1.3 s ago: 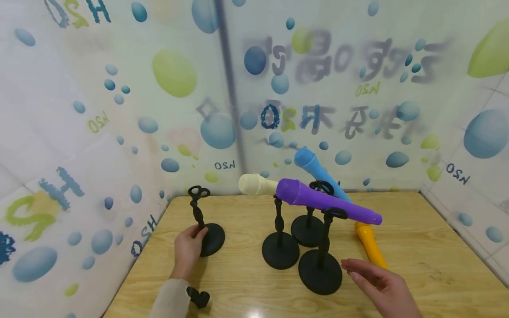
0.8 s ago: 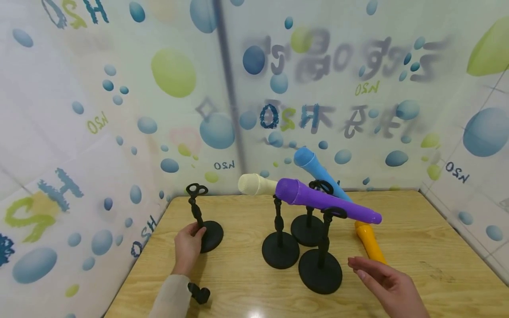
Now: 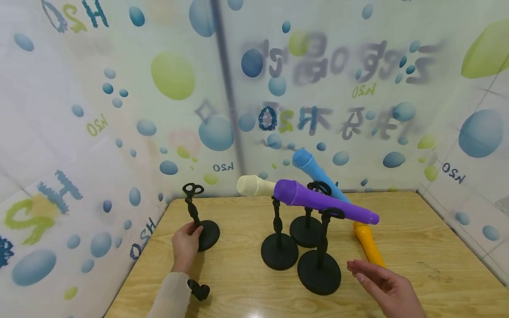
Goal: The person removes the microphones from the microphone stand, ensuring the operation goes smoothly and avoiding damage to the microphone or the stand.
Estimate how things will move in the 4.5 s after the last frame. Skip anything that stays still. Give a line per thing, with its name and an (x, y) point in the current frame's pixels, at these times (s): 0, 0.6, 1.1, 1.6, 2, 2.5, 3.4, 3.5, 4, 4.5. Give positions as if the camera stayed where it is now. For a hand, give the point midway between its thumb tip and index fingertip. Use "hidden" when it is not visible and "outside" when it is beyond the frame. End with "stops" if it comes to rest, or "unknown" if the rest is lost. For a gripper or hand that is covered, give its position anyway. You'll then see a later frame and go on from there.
left hand: (194, 225) (194, 233) (218, 248) (244, 258) (265, 264) (286, 265) (313, 264) (314, 263) (322, 257) (320, 265)
right hand: (349, 267) (348, 268) (350, 266) (354, 267) (357, 268) (359, 270) (362, 274) (363, 275) stops

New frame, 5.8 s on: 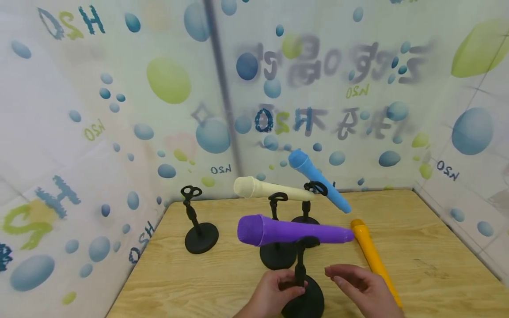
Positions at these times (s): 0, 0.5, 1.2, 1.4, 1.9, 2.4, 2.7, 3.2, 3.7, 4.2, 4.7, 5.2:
left hand: (301, 286) (299, 289) (299, 291) (299, 291) (299, 289) (299, 290) (299, 290) (299, 290) (299, 290) (301, 291) (308, 293) (310, 294)
right hand: (327, 270) (326, 264) (336, 260) (339, 259) (342, 257) (347, 253) (348, 249) (338, 241) (323, 236) (306, 232) (294, 234) (282, 239)

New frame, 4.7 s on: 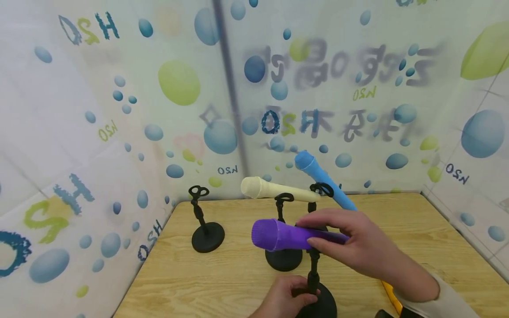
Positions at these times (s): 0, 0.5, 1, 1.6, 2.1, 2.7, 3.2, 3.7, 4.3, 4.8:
purple microphone: (303, 238) (303, 237) (303, 236) (301, 238) (298, 238) (294, 237) (284, 234) (277, 231) (267, 228) (253, 229)
right hand: (300, 233) (288, 237) (285, 240) (282, 241) (279, 242) (274, 241) (263, 238) (255, 234) (245, 232) (231, 234)

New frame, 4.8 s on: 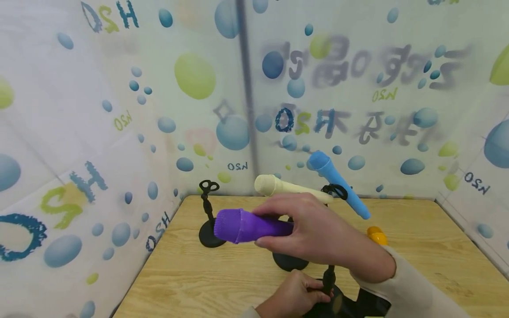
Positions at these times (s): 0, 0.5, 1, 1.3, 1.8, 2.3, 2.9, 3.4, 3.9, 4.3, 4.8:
black microphone stand: (328, 279) (329, 279) (329, 281) (329, 279) (324, 279) (318, 279) (314, 278) (311, 276) (307, 273) stops
purple microphone: (270, 228) (251, 229) (260, 220) (278, 218) (307, 217) (339, 220) (366, 232) (389, 243) (403, 252) (414, 262) (418, 264)
left hand: (328, 296) (325, 294) (329, 295) (329, 296) (324, 297) (318, 295) (314, 294) (312, 292) (308, 289) stops
right hand: (248, 231) (231, 232) (238, 223) (256, 218) (283, 217) (313, 213) (339, 215) (363, 221) (378, 227) (392, 232) (402, 235)

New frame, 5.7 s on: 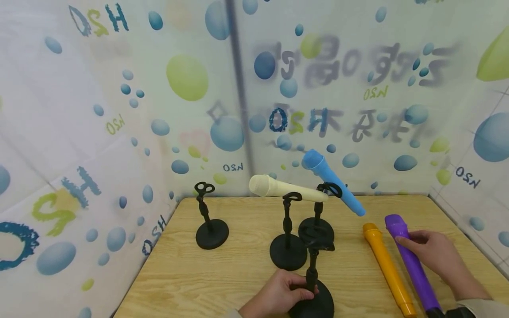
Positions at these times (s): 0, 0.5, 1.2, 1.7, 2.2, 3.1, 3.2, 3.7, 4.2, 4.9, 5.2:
black microphone stand: (312, 276) (320, 282) stops
purple microphone: (413, 262) (404, 263) (400, 265) stops
left hand: (313, 294) (320, 301) stops
right hand: (400, 236) (396, 242) (391, 246) (392, 247) (404, 249) (392, 251) (386, 251) (355, 252) (339, 259) (324, 267) (317, 267)

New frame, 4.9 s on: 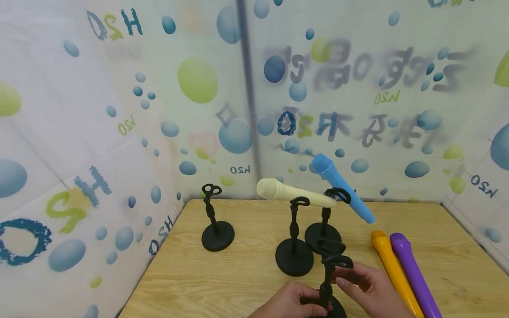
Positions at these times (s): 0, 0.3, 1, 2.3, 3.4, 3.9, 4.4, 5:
right hand: (331, 274) (324, 273) (315, 281) (318, 286) (321, 287) (324, 283) (323, 286) (332, 264)

